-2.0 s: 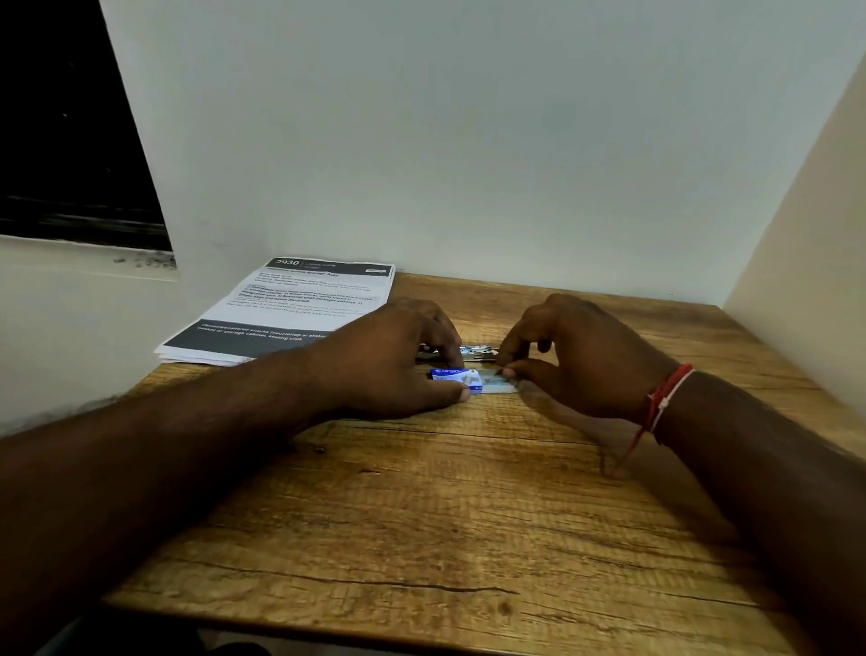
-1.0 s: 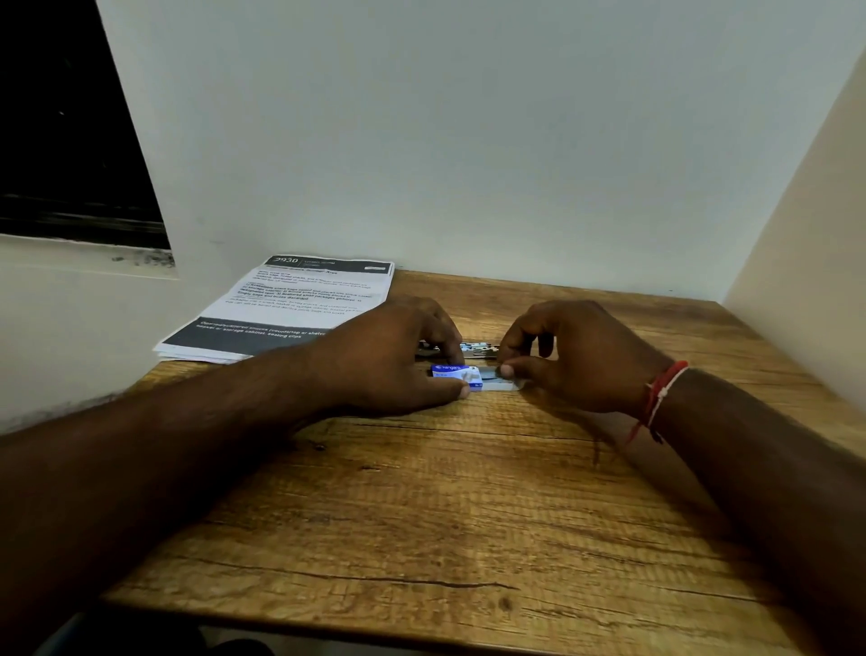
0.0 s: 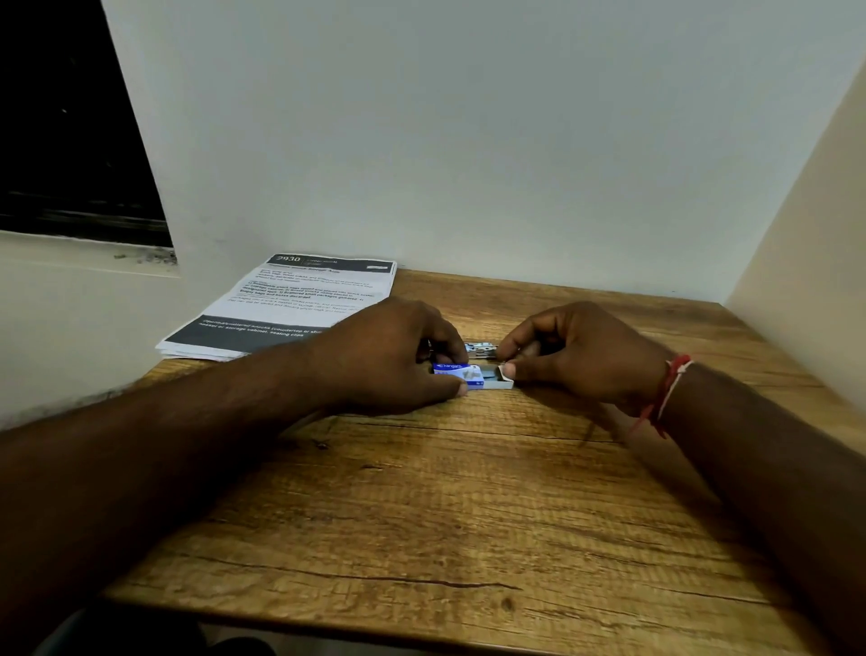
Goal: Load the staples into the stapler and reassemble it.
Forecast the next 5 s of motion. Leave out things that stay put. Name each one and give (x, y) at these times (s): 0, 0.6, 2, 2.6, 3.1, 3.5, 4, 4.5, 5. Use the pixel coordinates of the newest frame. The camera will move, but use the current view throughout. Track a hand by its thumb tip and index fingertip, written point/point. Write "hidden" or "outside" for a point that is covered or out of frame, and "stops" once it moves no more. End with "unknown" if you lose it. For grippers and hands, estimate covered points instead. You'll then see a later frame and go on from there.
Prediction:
small blue staple box: (468, 376) (470, 375) (469, 374) (482, 373) (534, 360) (593, 333) (608, 329) (627, 338) (627, 338)
left hand: (463, 382)/(465, 363) (470, 383)/(473, 357) (474, 389)/(473, 361) (461, 381)/(485, 356) (469, 379)/(483, 345) (463, 365)/(468, 332) (465, 364)/(460, 323) (443, 361)/(427, 342) (444, 352)/(427, 344)
right hand: (505, 369)/(502, 356) (502, 372)/(505, 353) (490, 388)/(485, 363) (499, 382)/(507, 368) (544, 376)/(559, 363) (587, 347)/(611, 341) (603, 336)/(627, 338) (504, 358)/(506, 339) (515, 354)/(520, 342)

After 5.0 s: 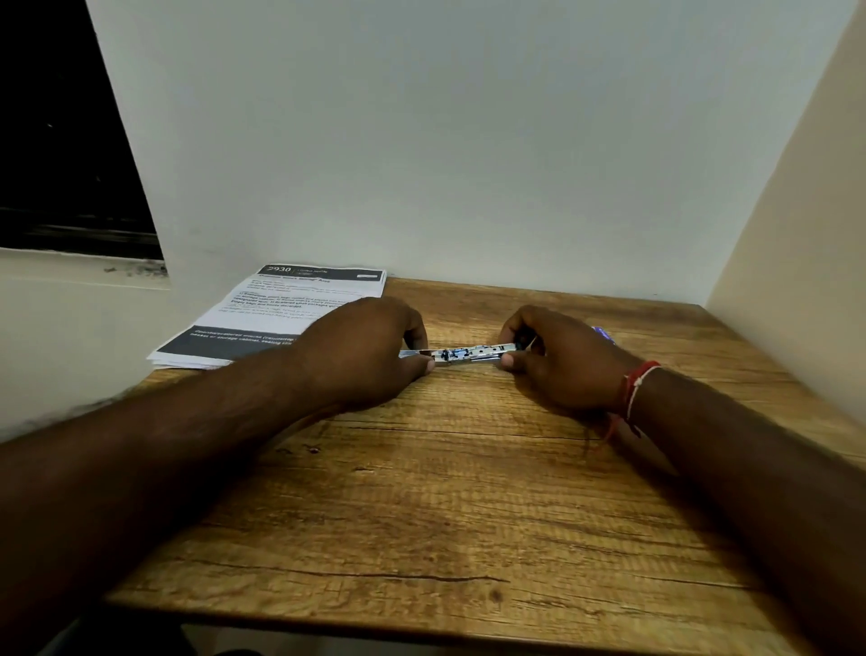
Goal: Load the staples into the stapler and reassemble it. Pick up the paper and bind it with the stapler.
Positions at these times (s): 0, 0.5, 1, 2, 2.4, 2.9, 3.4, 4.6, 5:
blue and metal stapler: (457, 354) (467, 341) (462, 337) (444, 328) (448, 330) (504, 309) (511, 352) (549, 352) (549, 352)
printed paper sheet numbered 2930: (281, 310) (281, 310) (281, 310) (281, 310) (281, 310) (281, 310) (296, 319) (297, 279) (341, 245)
left hand: (434, 357)/(417, 350) (451, 338)/(436, 327) (459, 345)/(451, 334) (458, 341)/(454, 345) (468, 349)/(455, 335) (362, 271)/(328, 259) (287, 304)/(226, 317) (248, 241)/(236, 253) (274, 227)/(268, 233)
right hand: (503, 357)/(507, 346) (507, 331)/(504, 316) (489, 345)/(486, 318) (469, 343)/(466, 323) (473, 341)/(471, 320) (514, 310)/(510, 291) (510, 349)/(495, 314) (504, 322)/(510, 275) (515, 293)/(524, 264)

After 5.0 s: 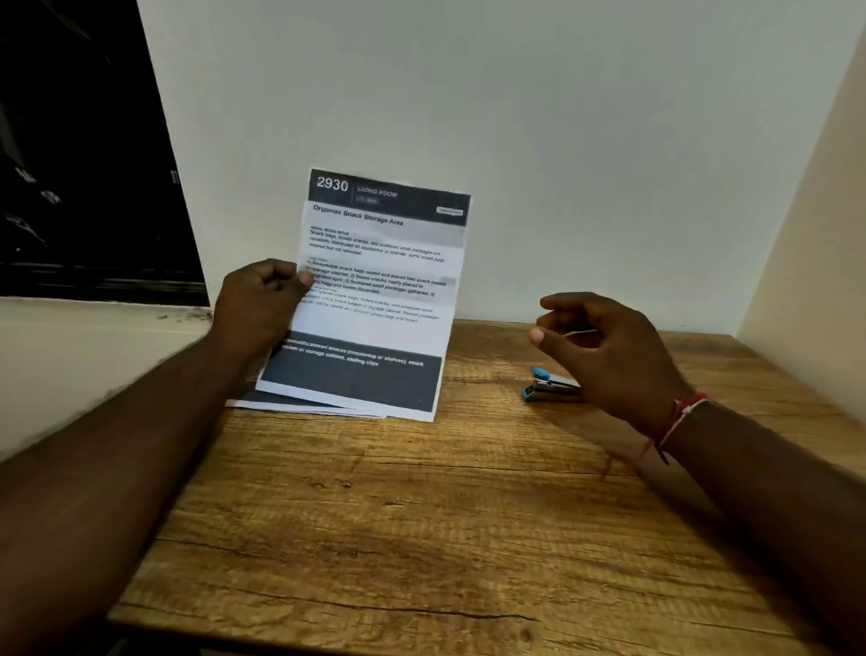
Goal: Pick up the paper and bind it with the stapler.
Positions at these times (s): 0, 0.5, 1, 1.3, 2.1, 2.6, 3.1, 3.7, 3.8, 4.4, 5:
blue and metal stapler: (552, 387) (552, 387) hidden hidden (546, 383) (551, 364) (542, 355) (525, 357) (524, 357) (516, 366) (514, 360)
printed paper sheet numbered 2930: (372, 293) (480, 307) (495, 377) (477, 414) (442, 333) (430, 324) (434, 325) (450, 328) (452, 328) (453, 340) (449, 350)
left hand: (310, 275)/(304, 280) (393, 291)/(387, 288) (368, 318)/(394, 325) (434, 342)/(427, 348) (386, 293)/(386, 312) (380, 287)/(375, 308) (385, 287)/(382, 308) (398, 286)/(393, 302) (400, 286)/(396, 302) (404, 293)/(397, 310) (410, 303)/(403, 314)
right hand: (535, 329)/(542, 301) (544, 328)/(544, 301) (558, 330)/(550, 321) (540, 342)/(529, 333) (527, 380)/(527, 343) (547, 366)/(536, 349) (528, 356)/(527, 337) (518, 367)/(508, 342) (516, 368)/(507, 343) (516, 374)/(501, 351) (522, 365)/(510, 351)

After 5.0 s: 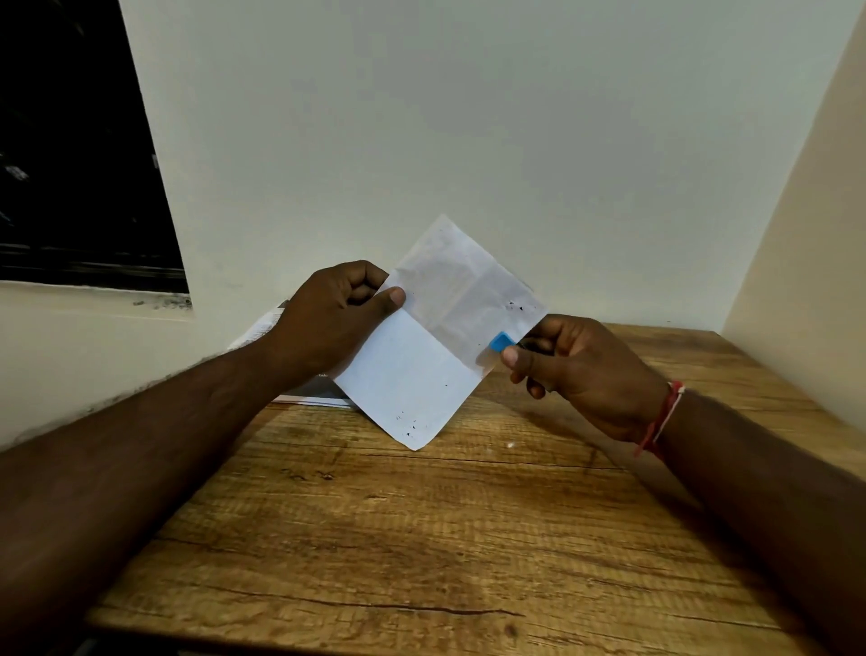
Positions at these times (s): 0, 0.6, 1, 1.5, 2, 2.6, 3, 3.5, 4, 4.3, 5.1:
blue and metal stapler: (505, 346) (522, 319) (528, 317) (510, 332) (503, 341) (502, 337) (497, 343) (521, 383) (537, 388) stops
printed paper sheet numbered 2930: (436, 333) (440, 339) (442, 339) (444, 334) (444, 333) (449, 334) (449, 336) (431, 320) (454, 318) (465, 319) (463, 329)
left hand: (397, 291)/(389, 303) (400, 298)/(392, 309) (402, 300)/(395, 311) (399, 291)/(392, 305) (400, 291)/(393, 305) (405, 294)/(399, 308) (405, 294)/(399, 308) (387, 280)/(383, 294) (405, 281)/(402, 289) (436, 316)/(407, 212) (500, 359)/(467, 330)
right hand: (510, 357)/(498, 342) (529, 328)/(518, 313) (529, 324)/(522, 312) (517, 341)/(508, 333) (509, 350)/(502, 343) (511, 346)/(508, 341) (508, 350)/(502, 339) (506, 395)/(506, 373) (512, 328)/(516, 317) (520, 324)/(531, 298) (499, 328)/(490, 312)

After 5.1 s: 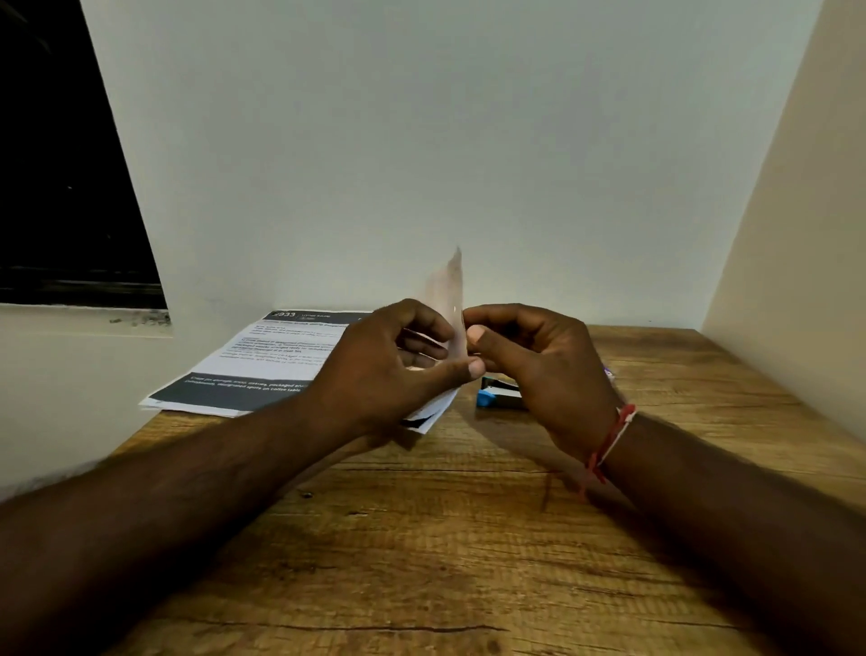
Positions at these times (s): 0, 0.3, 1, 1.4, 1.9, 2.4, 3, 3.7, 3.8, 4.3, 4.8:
printed paper sheet numbered 2930: (444, 338) (449, 347) (456, 349) (453, 351) (452, 358) (439, 343) (438, 340) (450, 330) (449, 327) (445, 312) (442, 308)
left hand: (481, 367)/(448, 338) (471, 377)/(452, 351) (445, 417)/(471, 351) (444, 386)/(460, 353) (432, 331)/(442, 333) (415, 306)/(415, 321) (407, 300)/(401, 296) (446, 331)/(420, 312) (456, 337)/(422, 316) (477, 299)/(437, 284) (463, 310)/(436, 288)
right hand: (480, 335)/(471, 319) (472, 345)/(473, 319) (491, 341)/(488, 320) (489, 342)/(488, 321) (477, 364)/(484, 324) (492, 352)/(499, 321) (498, 346)/(510, 313) (491, 337)/(483, 307) (486, 337)/(478, 306) (485, 324)/(481, 290) (482, 320)/(470, 291)

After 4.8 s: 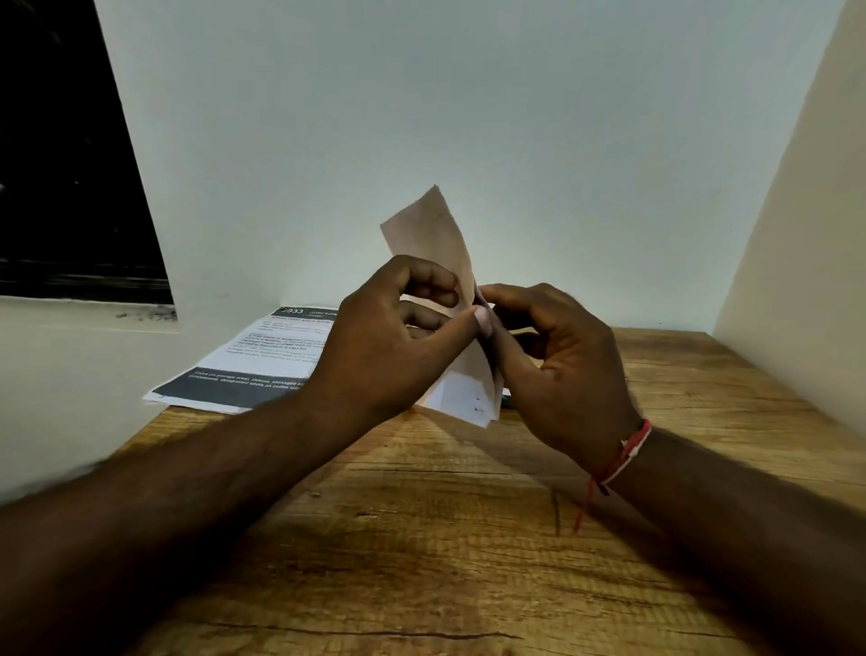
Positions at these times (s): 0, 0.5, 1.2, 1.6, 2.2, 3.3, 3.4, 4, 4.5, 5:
printed paper sheet numbered 2930: (453, 306) (444, 331) (466, 336) (457, 353) (459, 359) (454, 364) (450, 357) (453, 368) (481, 315) (464, 304)
left hand: (474, 309)/(447, 285) (436, 286)/(443, 290) (460, 321)/(462, 329) (465, 330)/(467, 333) (460, 324)/(462, 329) (450, 305)/(457, 323) (447, 301)/(450, 301) (437, 321)/(433, 321) (439, 328)/(418, 311) (412, 295)/(407, 285)
right hand: (494, 319)/(482, 289) (480, 332)/(471, 303) (496, 329)/(489, 335) (491, 333)/(484, 342) (488, 338)/(489, 355) (495, 323)/(493, 345) (505, 313)/(494, 329) (530, 285)/(514, 310) (543, 300)/(540, 295) (526, 311)/(523, 305)

